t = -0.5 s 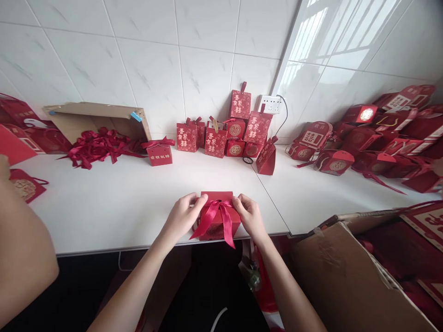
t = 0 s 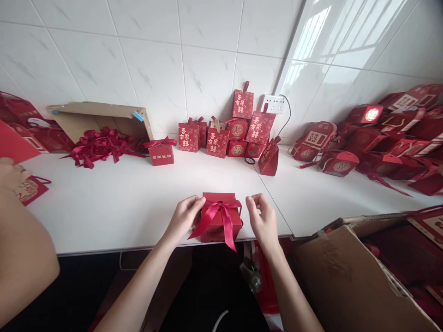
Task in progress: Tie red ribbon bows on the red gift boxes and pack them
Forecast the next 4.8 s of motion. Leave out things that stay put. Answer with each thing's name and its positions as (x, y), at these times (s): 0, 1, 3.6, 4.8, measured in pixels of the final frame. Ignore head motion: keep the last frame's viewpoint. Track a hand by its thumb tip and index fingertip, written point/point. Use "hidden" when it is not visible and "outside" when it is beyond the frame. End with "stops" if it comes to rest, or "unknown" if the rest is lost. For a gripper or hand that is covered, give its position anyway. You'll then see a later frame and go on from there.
red gift box with ribbon bow and cord handle: (220, 218) (222, 218) (282, 235) (319, 252)
right hand: (245, 197)/(244, 207) (204, 279)/(199, 268) (292, 258)/(343, 230) (303, 272)/(385, 245)

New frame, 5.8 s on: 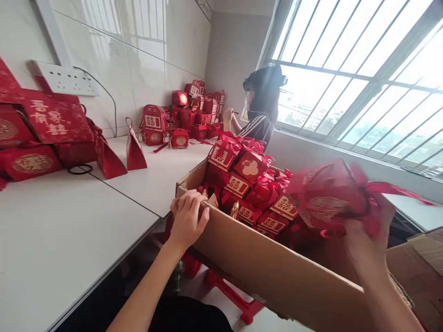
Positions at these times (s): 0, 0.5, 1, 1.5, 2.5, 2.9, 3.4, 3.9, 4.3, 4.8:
red gift box with ribbon bow and cord handle: (279, 186) (302, 172) (272, 156) (275, 162) stops
red floral tapered gift box with loop tab: (109, 157) (109, 157) (109, 157) (109, 157) (109, 157) (106, 166) (83, 172) outside (2, 257) outside
left hand: (205, 208)/(207, 201) (202, 207)/(206, 199) (201, 209)/(206, 202) (201, 211)/(207, 202) (85, 226)/(98, 214) outside outside outside outside outside

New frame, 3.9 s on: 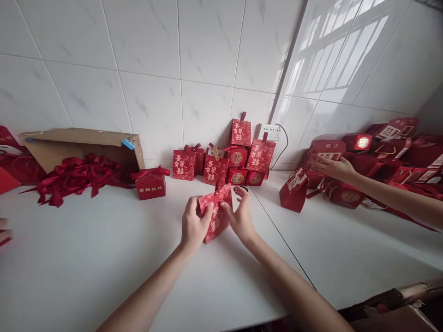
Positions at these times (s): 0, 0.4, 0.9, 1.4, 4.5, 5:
red floral tapered gift box with loop tab: (216, 213) (225, 226) (217, 230) (217, 231) hidden hidden
left hand: (212, 204)/(208, 204) (221, 217)/(223, 210) (216, 206)/(223, 202) (217, 206)/(225, 203) outside outside
right hand: (223, 203)/(232, 188) (229, 203)/(228, 204) (226, 212)/(224, 209) (225, 209)/(226, 205) unknown

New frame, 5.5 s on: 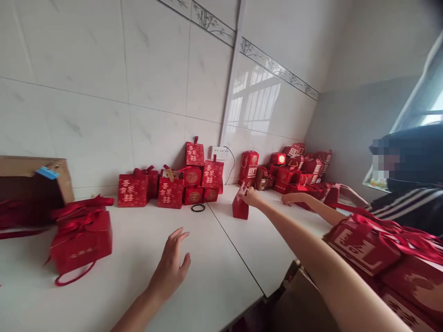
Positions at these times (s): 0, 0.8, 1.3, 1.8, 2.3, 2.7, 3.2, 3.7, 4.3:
red and white tapered gift box with couple picture: (241, 203) (163, 243) (172, 246) (181, 244) (173, 256) (170, 261) (170, 262) (169, 261) (184, 218)
left hand: (184, 253)/(189, 236) (154, 225)/(150, 228) (163, 229)/(163, 231) (181, 250)/(185, 233) (170, 230)/(176, 226) (168, 231)/(176, 226) (165, 232)/(174, 226) (166, 234)/(171, 218) (168, 229)/(162, 214)
right hand: (238, 194)/(242, 194) (172, 214)/(172, 212) (179, 225)/(184, 211) (183, 218)/(182, 219) (177, 226)/(183, 229) (175, 230)/(179, 232) (175, 230)/(177, 233) (175, 229)/(178, 232) (197, 206)/(195, 204)

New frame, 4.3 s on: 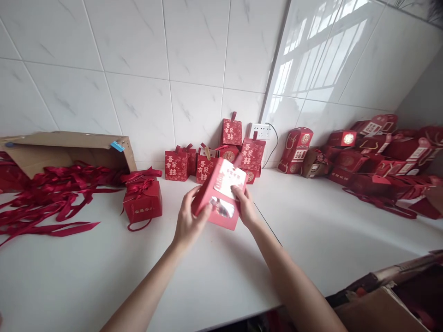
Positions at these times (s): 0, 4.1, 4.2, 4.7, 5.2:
red gift box with bow, gold emblem and cord handle: (143, 201) (143, 201) (143, 201) (160, 201) (202, 206)
left hand: (207, 201)/(201, 187) outside/(228, 313) (169, 202)/(177, 205) (150, 201)/(139, 191) (188, 192)/(188, 192)
right hand: (235, 183)/(233, 181) (266, 250)/(270, 256) (231, 238)/(239, 246) (171, 218)/(182, 199) (214, 195)/(209, 194)

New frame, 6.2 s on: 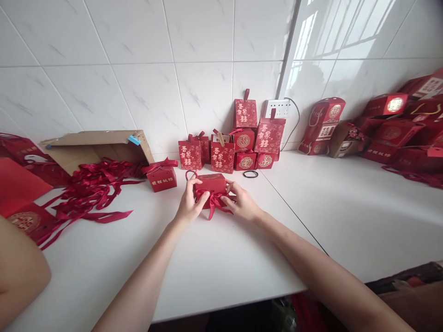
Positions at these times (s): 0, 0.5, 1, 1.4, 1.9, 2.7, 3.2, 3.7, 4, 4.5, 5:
left hand: (208, 193)/(202, 184) (209, 193)/(201, 190) (205, 187)/(199, 194) (205, 189)/(198, 196) (203, 187)/(198, 194) (215, 192)/(214, 187) stops
right hand: (223, 197)/(227, 195) (226, 189)/(232, 192) (228, 183)/(233, 190) (230, 183)/(235, 185) (216, 204)/(214, 198) (214, 211)/(209, 213) (212, 214)/(210, 222) (209, 219)/(207, 226) (216, 200)/(228, 210) (222, 213)/(226, 221) (197, 220)/(208, 230)

